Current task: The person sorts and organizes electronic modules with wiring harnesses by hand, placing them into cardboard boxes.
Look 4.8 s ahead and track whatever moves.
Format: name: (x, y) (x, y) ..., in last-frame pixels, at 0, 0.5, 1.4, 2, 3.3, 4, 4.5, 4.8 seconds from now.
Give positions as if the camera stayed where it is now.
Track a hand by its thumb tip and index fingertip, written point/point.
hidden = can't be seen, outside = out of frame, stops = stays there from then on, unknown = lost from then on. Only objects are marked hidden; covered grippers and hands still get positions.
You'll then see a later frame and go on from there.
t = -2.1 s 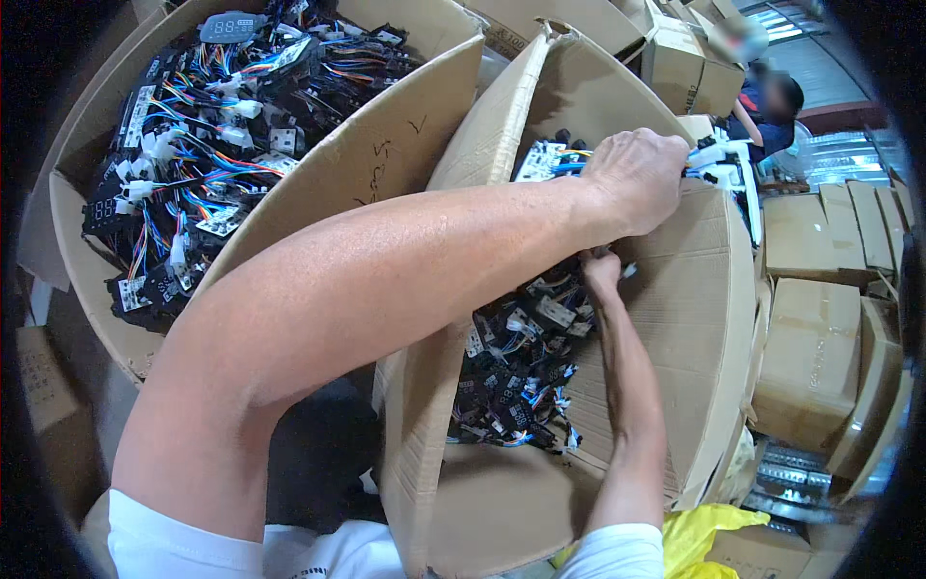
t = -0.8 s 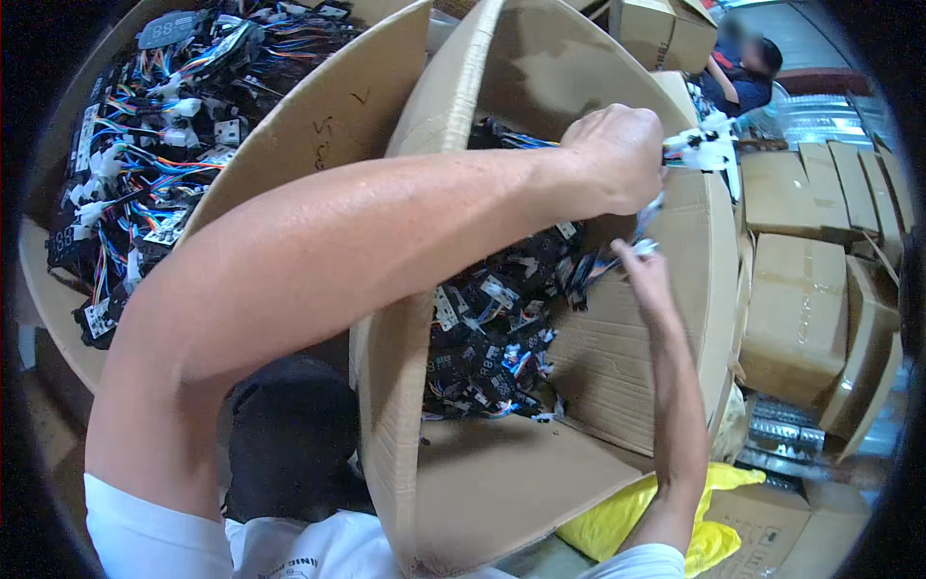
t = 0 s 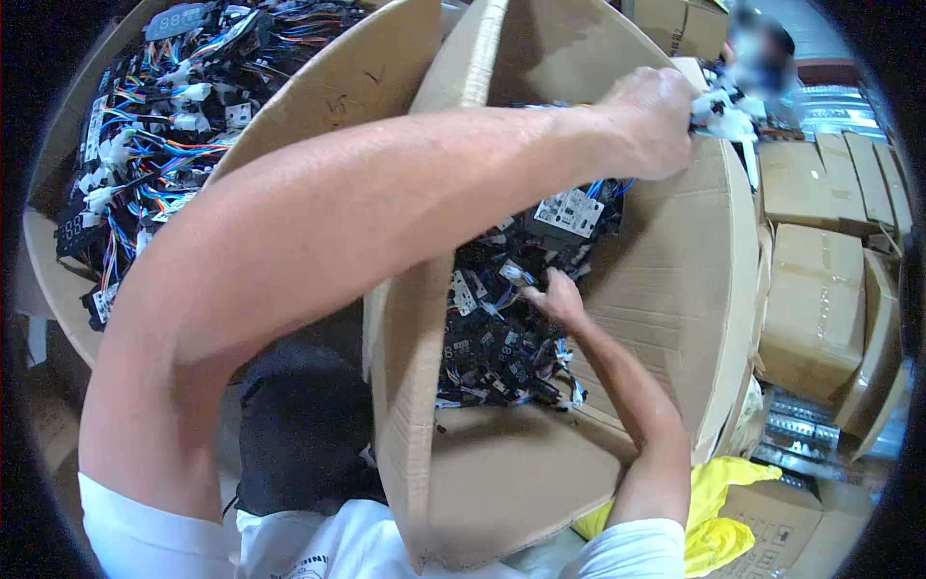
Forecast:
bundle of black display modules with colored wires: (600, 195) (638, 213) (590, 190) (614, 199) (579, 165) (581, 156) (590, 165) (617, 189)
left hand: (686, 132)/(686, 118) (745, 161)/(738, 141) (691, 188)/(664, 181) (672, 159)/(670, 141) (657, 81)/(637, 60) (674, 92)/(650, 60) (670, 145)/(667, 121) (690, 185)/(671, 163)
right hand: (527, 288)/(549, 275) (560, 243)/(579, 251) (668, 198)/(659, 189) (577, 294)/(585, 295) (468, 238)/(468, 224) (519, 202)/(523, 189) (655, 238)/(655, 221) (697, 162)/(697, 153)

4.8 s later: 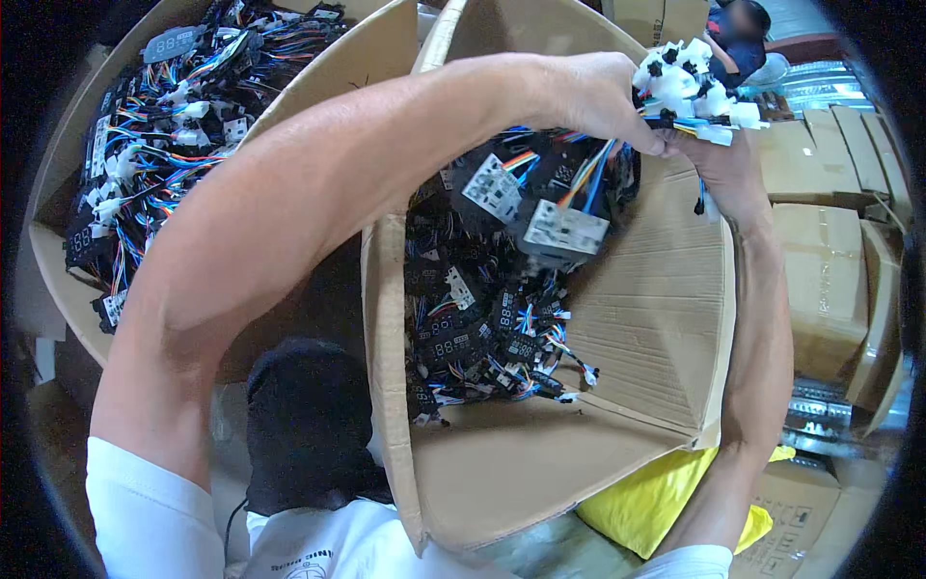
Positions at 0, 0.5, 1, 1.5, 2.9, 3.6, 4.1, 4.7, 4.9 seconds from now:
bundle of black display modules with colored wires: (586, 166) (559, 134) (495, 74) (490, 66) (508, 133) (539, 132) (501, 66) (571, 137) (562, 143)
left hand: (655, 153)/(635, 136) (608, 54)/(590, 52) (590, 66)/(583, 52) (598, 57)/(586, 39) (578, 42)/(549, 14) (595, 47)/(569, 26) (599, 63)/(597, 48) (652, 100)/(645, 79) (627, 76)/(623, 57)
right hand: (661, 132)/(661, 123) (552, 249)/(565, 245) (563, 184)/(570, 177) (629, 161)/(631, 168) (564, 146)/(563, 157) (559, 258)/(572, 272) (605, 193)/(603, 204) (651, 106)/(648, 100) (579, 240)/(581, 235)

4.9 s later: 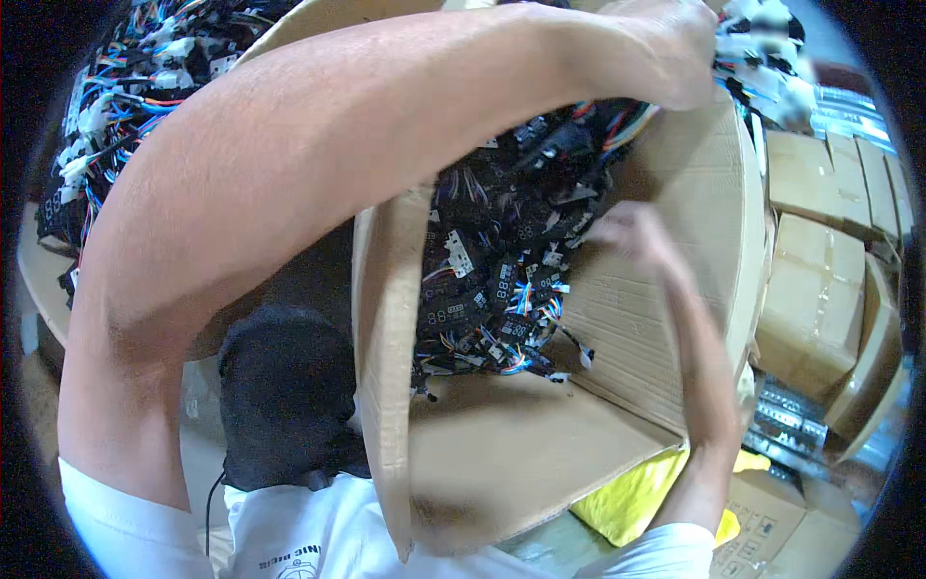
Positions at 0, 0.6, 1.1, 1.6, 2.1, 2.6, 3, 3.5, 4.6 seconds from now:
bundle of black display modules with colored wires: (608, 123) (623, 134) (657, 195) hidden outside stops
left hand: (697, 70)/(693, 49) (701, 94)/(702, 69) (746, 212)/(757, 181) unknown
right hand: (597, 223)/(598, 218) (579, 271)/(581, 275) (767, 219)/(768, 198) (760, 287)/(768, 261) (586, 336)/(585, 318) (513, 259)/(520, 252) (494, 271)/(496, 268) (404, 296)/(422, 297) (773, 251)/(733, 260)

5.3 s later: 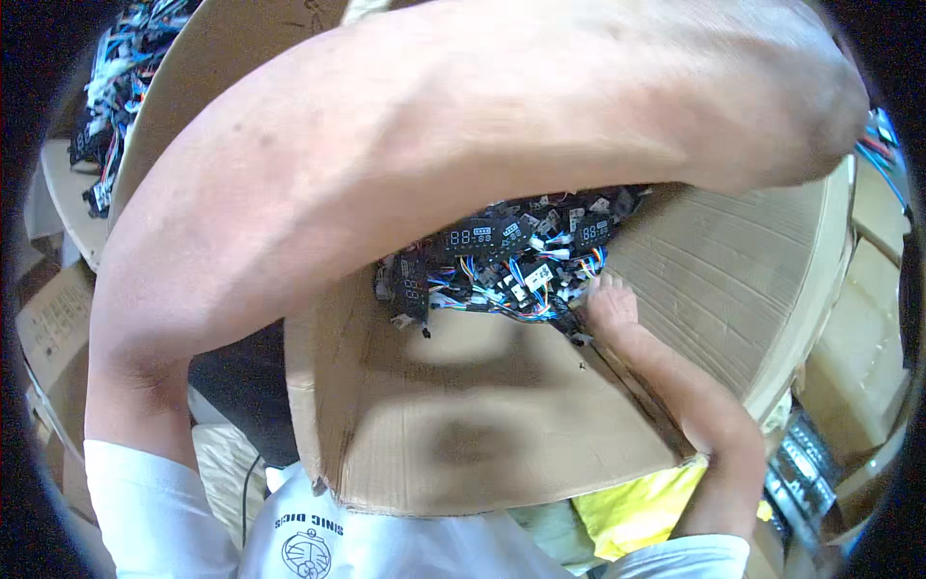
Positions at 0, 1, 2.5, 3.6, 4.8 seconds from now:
large open cardboard box of modules: (535, 246) (535, 246) (535, 246) (617, 143) (571, 108)
left hand: (811, 80)/(779, 81) (784, 9)/(785, 78) unknown
right hand: (592, 310)/(596, 303) (541, 299)/(547, 297) (806, 189)/(841, 191) (790, 118)/(812, 126) (791, 90)/(789, 89)

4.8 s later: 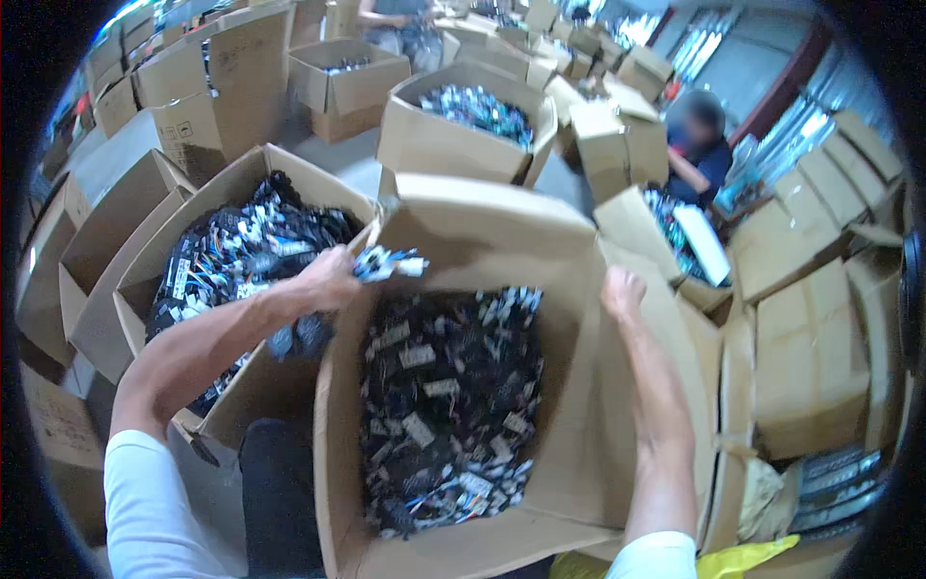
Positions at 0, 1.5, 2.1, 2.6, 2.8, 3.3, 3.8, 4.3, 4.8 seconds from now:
bundle of black display modules with colored wires: (330, 289) (319, 247) (331, 279) (360, 159) (364, 177) (359, 183) (412, 425) (411, 521) (422, 526)
large open cardboard box of modules: (463, 384) (486, 409) (461, 402) (509, 294) (516, 312) (515, 348) (523, 360) (438, 349) (438, 349)
left hand: (344, 286)/(341, 289) (321, 277)/(322, 277) (353, 277)/(346, 279) (390, 164)/(390, 159) (388, 175)/(388, 169) (425, 161)/(407, 156) (464, 350)/(473, 370) (453, 504)/(456, 534) (460, 509)/(465, 534)
right hand: (610, 287)/(610, 286) (577, 338)/(542, 352) (624, 328)/(634, 333) (697, 308)/(704, 304) (701, 311)/(706, 306) (702, 276)/(705, 283) (687, 303)/(706, 282) (475, 378)/(498, 372) (512, 352)/(523, 343)

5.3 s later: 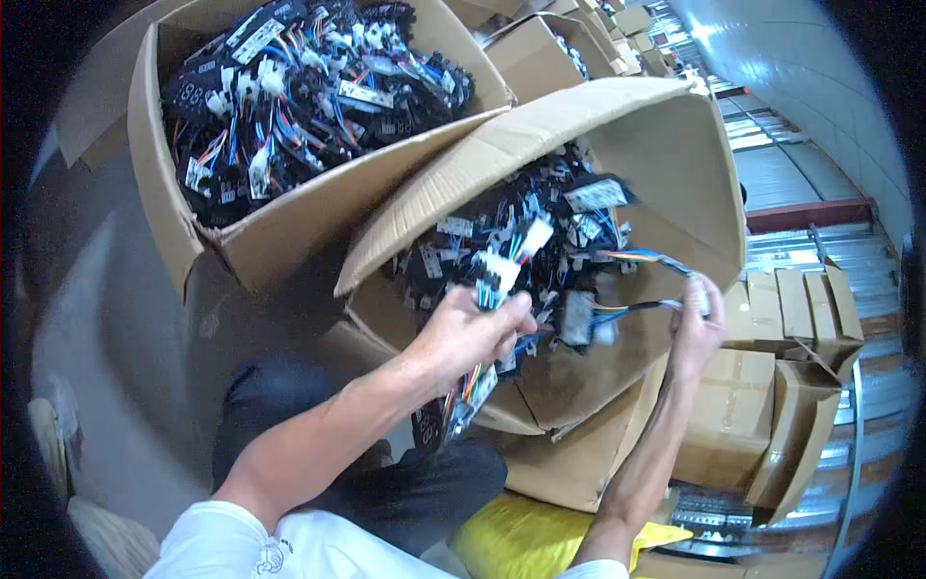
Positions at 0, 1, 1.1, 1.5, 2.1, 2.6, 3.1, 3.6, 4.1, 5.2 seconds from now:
bundle of black display modules with colored wires: (475, 347) (489, 482) (498, 475) (497, 412) (492, 474) (491, 434) (480, 412) (482, 428) (490, 428) (498, 468)
left hand: (528, 301)/(527, 335) (541, 525)/(553, 513) (547, 513)/(567, 498) (558, 435)/(577, 392) (551, 506)/(561, 492) (551, 458)/(564, 432) (553, 425)/(569, 378) (555, 444)/(566, 427) (547, 442)/(559, 420) (554, 507)/(566, 486)
right hand: (690, 281)/(689, 273) (498, 326)/(507, 333) (492, 319)/(506, 327) (588, 382)/(587, 365) (544, 300)/(572, 304) (624, 351)/(625, 347) (580, 372)/(576, 366) (512, 271)/(511, 262) (653, 267)/(651, 254) (464, 305)/(480, 304)

